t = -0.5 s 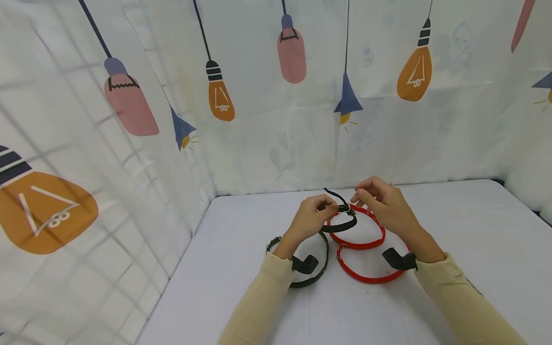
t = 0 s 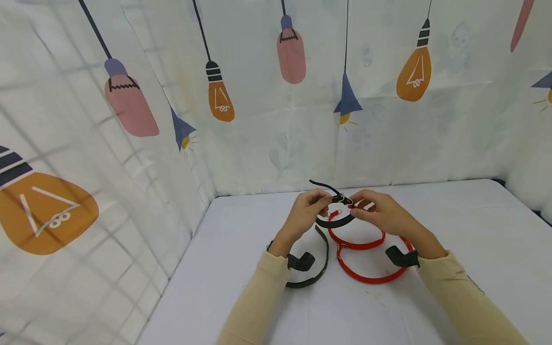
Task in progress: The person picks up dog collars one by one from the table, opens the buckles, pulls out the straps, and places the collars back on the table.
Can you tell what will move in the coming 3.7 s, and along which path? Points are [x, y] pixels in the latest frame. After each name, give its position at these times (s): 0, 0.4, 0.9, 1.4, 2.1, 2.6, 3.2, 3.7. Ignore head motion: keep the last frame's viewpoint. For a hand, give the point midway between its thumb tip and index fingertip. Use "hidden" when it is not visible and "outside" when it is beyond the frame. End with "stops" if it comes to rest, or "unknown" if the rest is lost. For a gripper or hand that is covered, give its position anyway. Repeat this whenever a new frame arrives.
left hand: [325, 201] [322, 200] [317, 196] [318, 198] [312, 193] [306, 189] [301, 186] [299, 188]
right hand: [343, 209] [342, 207] [349, 204] [344, 204] [346, 202] stops

